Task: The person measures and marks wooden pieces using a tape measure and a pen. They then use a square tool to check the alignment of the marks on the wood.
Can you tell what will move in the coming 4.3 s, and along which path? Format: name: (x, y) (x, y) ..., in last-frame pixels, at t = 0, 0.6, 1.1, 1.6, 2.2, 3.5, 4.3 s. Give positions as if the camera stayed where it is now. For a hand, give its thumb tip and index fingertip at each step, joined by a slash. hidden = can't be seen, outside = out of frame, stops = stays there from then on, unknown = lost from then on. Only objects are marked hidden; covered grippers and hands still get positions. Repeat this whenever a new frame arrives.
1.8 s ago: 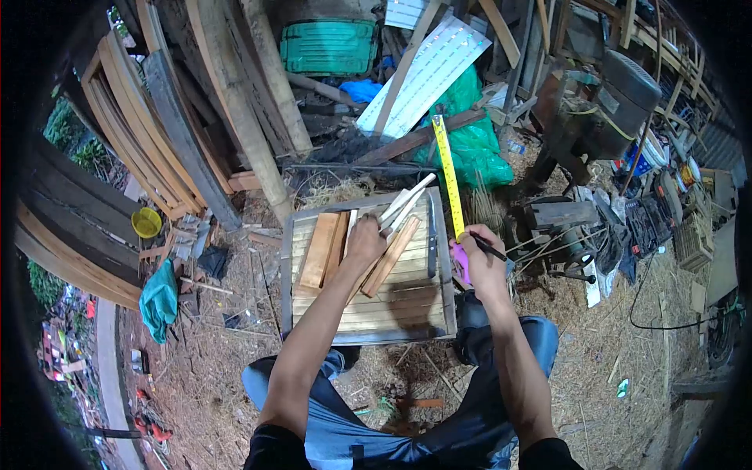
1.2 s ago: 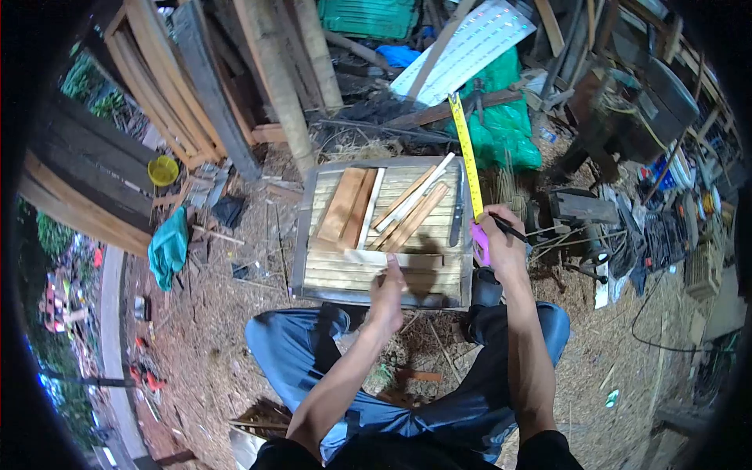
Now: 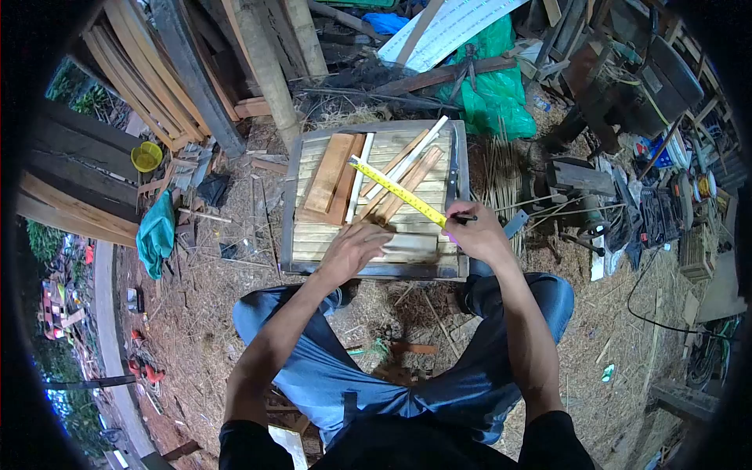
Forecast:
pink and blue tape measure: (452, 230) (466, 227) (462, 229) (465, 233) (435, 232) (483, 212) (461, 220)
black pen: (464, 217) (483, 214) (477, 216) (478, 219) (438, 225) (494, 199) (480, 197)
thin pale wood strip: (394, 257) (399, 249) (392, 250) (387, 239) (381, 249) (399, 242) (358, 205)
wide pale wood slat: (399, 241) (399, 241) (399, 241) (396, 231) (378, 233) (396, 233) (359, 218)
left hand: (382, 254)/(390, 234) (373, 254)/(379, 248) (372, 250)/(379, 242) (372, 237)/(373, 230) (322, 239)/(322, 232) (394, 246)/(398, 219) (343, 204)/(351, 203)
right hand: (448, 221)/(448, 218) (460, 218)/(463, 216) (455, 216)/(460, 218) (458, 220)/(461, 219) (426, 231)/(430, 227) (479, 197)/(480, 198) (451, 193)/(450, 195)

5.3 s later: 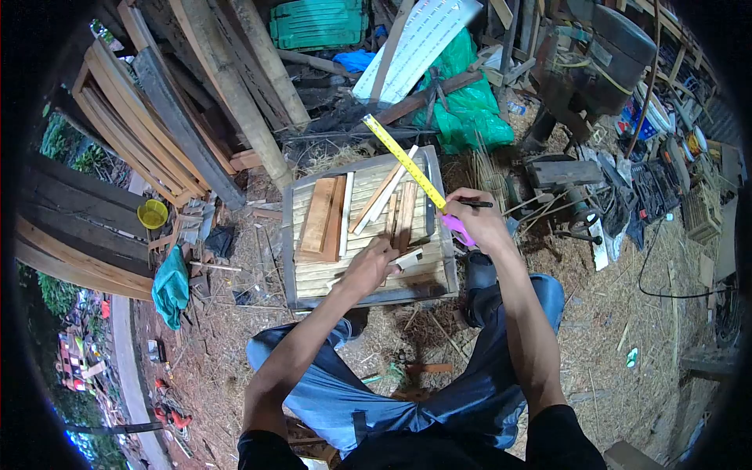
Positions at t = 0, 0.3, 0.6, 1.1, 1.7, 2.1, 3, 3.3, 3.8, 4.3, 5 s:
pink and blue tape measure: (459, 228) (439, 236) (400, 252) (382, 253) (390, 253) (404, 282) (404, 283) stops
black pen: (475, 203) (461, 212) (419, 230) (407, 230) (408, 232) (421, 258) (417, 263) (414, 265) stops
thin pale wood strip: (382, 268) (343, 232) (336, 244) (354, 250) (357, 249) (351, 245) stops
wide pale wood slat: (382, 273) (351, 248) (353, 245) (363, 245) (365, 242) (359, 240) stops
reddish-brown wood batten: (405, 216) (390, 223) stops
thin brown wood stick: (391, 217) (359, 230) stops
left hand: (398, 267)/(397, 251) (356, 238)/(350, 228) (342, 230)/(337, 229) (350, 233)/(350, 241) (351, 232)/(349, 226) (344, 225)/(342, 219) (339, 223)/(334, 215) stops
right hand: (448, 202)/(445, 206) (426, 210)/(425, 213) (387, 229)/(386, 229) (372, 228)/(372, 228) (378, 232)/(378, 233) (390, 261)/(392, 262) (391, 263)/(393, 266) stops

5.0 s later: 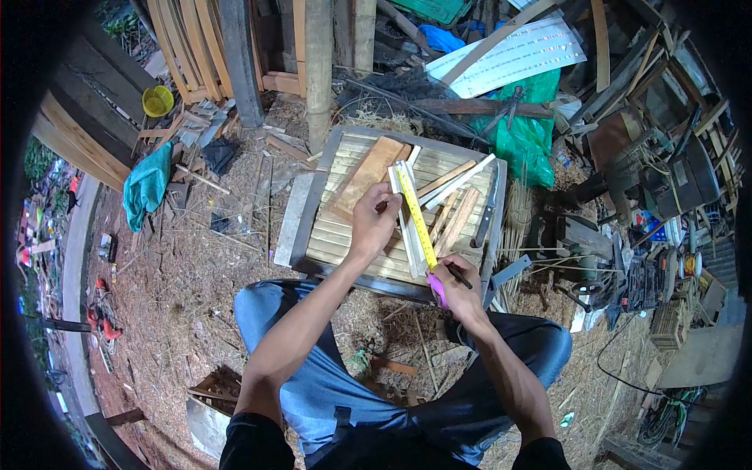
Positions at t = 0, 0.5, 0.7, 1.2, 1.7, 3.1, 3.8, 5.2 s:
pink and blue tape measure: (439, 289) (438, 289) (437, 289) (436, 289) (446, 275) (467, 281) (488, 266) (469, 263)
black pen: (459, 276) (458, 277) (457, 277) (455, 278) (457, 276) (481, 261) (489, 251) (478, 279)
thin pale wood strip: (403, 224) (402, 226) (402, 226) (404, 230) (391, 215) (410, 222) (420, 243) (407, 258)
wide pale wood slat: (415, 221) (414, 221) (414, 221) (416, 221) (405, 203) (424, 209) (423, 228) (409, 243)
left hand: (397, 195)/(396, 185) (398, 194)/(396, 186) (397, 194)/(396, 186) (403, 192)/(399, 188) (379, 176)/(381, 177) (386, 175)/(391, 168) (380, 204)/(386, 210) (364, 226)/(370, 231)
right hand: (436, 261)/(436, 267) (435, 263)/(435, 266) (434, 264)/(434, 268) (434, 265)/(434, 268) (441, 269)/(446, 259) (458, 259)/(466, 247) (474, 255)/(474, 243) (473, 273)/(472, 250)

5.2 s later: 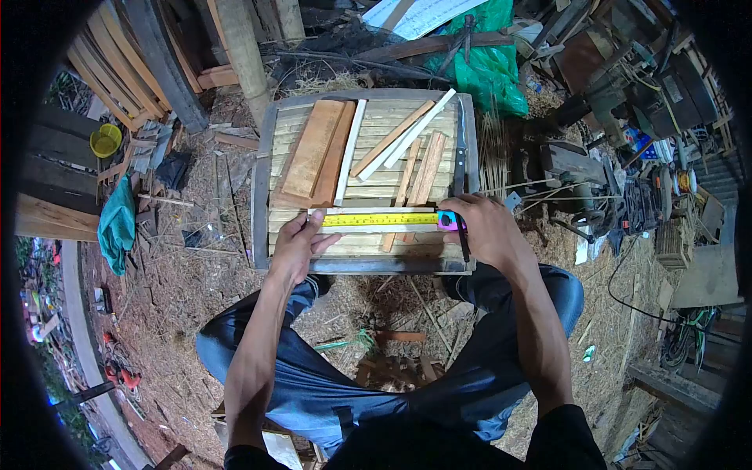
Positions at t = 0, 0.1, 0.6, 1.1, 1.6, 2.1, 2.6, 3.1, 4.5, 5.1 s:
pink and blue tape measure: (448, 221) (448, 220) (444, 234) (455, 238) (446, 238) (446, 234) (444, 233) (453, 223) (443, 206) (443, 206)
black pen: (463, 239) (464, 239) (450, 239) (388, 220) (365, 231) (380, 217) (446, 231) (463, 228) hidden (523, 214)
thin pale wood strip: (376, 229) (376, 229) (374, 227) (352, 230) (350, 233) (353, 229) (372, 228) (378, 229) (362, 184) (487, 238)
wide pale wood slat: (375, 211) (375, 211) (374, 211) (360, 213) (371, 215) (362, 212) (372, 212) stops
steel try square with red handle: (511, 202) (511, 202) (511, 202) (511, 202) (511, 202) (511, 202) (511, 202) (511, 202) (511, 202) (502, 216)
left hand: (318, 207)/(328, 209) (319, 208)/(330, 210) (318, 207)/(328, 205) (315, 206)/(326, 207) (312, 203)/(324, 210) (316, 208)/(327, 213) (319, 208)/(328, 212) (323, 217)/(324, 213) (313, 144)/(316, 137) (523, 197)/(519, 198)
right hand: (455, 232)/(448, 205) (450, 238)/(447, 202) (442, 257)/(441, 211) (349, 226)/(343, 217) (335, 231)/(335, 223) (350, 214)/(349, 210) (441, 248)/(434, 210) (436, 225)/(445, 208) (499, 162)/(498, 137) (516, 210)/(514, 205)

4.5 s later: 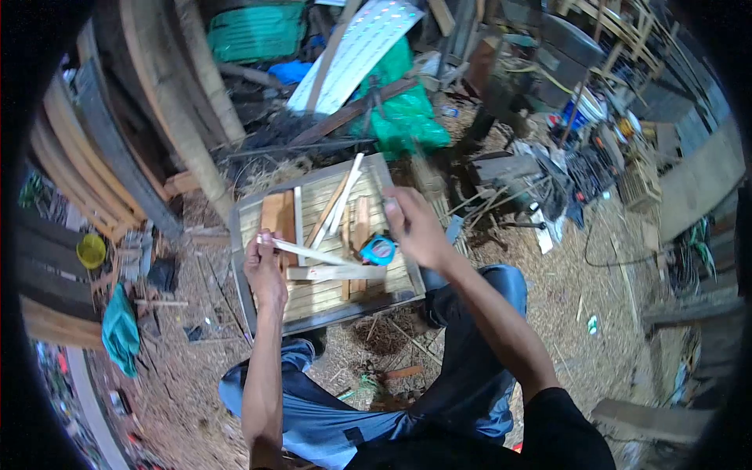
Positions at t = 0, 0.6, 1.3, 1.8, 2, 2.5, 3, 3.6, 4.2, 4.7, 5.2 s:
black pen: hidden (469, 231) (511, 149) (393, 193) (339, 227) (334, 217) (329, 207) (270, 212) (302, 240) (338, 270) (338, 241)
thin pale wood strip: (309, 253) (439, 265) (455, 165) (295, 178) (252, 224) (244, 249) (238, 253) (213, 294) (216, 289) (218, 301) (276, 288)
wide pale wood slat: (336, 273) (336, 273) (336, 273) (336, 273) (336, 273) (336, 273) (336, 273) (336, 273) (345, 271) (338, 269) (330, 246)
steel try square with red handle: (454, 229) (452, 240) (470, 174) (338, 164) (277, 188) (272, 209) (257, 195) (254, 212) (253, 221) stops
left hand: (267, 233)/(268, 228) (461, 216)/(458, 219) (469, 157)/(464, 159) (298, 112)/(304, 124) (236, 167)/(247, 172) (236, 198)/(235, 209) (227, 200)/(228, 214) (251, 278)/(242, 246) (249, 277)/(243, 250) (242, 272)/(234, 248) (300, 260)/(302, 247)
right hand: (393, 205)/(388, 186) (461, 230)/(459, 226) (497, 138)/(485, 142) (374, 202)/(374, 192) (342, 236)/(335, 219) (290, 221)/(282, 239) (302, 215)/(303, 222) (262, 227)/(260, 226) (302, 244)/(301, 236) (347, 279)/(344, 260) (342, 249)/(342, 237)

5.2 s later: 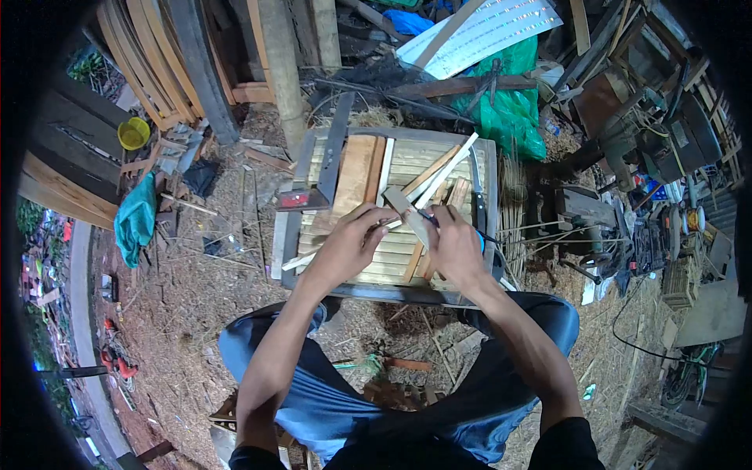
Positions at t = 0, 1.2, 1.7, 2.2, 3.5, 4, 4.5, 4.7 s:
pink and blue tape measure: (478, 241) (431, 235) (407, 279) (370, 273) (393, 261) stops
black pen: (429, 219) hidden (449, 258) (466, 254) (446, 257) stops
thin pale wood strip: (338, 244) (383, 258) stops
left hand: (385, 225)/(392, 211) (431, 259)/(427, 213) (415, 278)/(410, 258) (375, 273)/(374, 256) (395, 269)/(398, 252) stops
right hand: (429, 229)/(435, 215) (423, 254)/(436, 231) (418, 268)/(420, 270) (446, 253)/(450, 265) (443, 262)/(435, 244) (450, 265)/(436, 244) (446, 267)/(440, 245) (445, 267)/(443, 245)

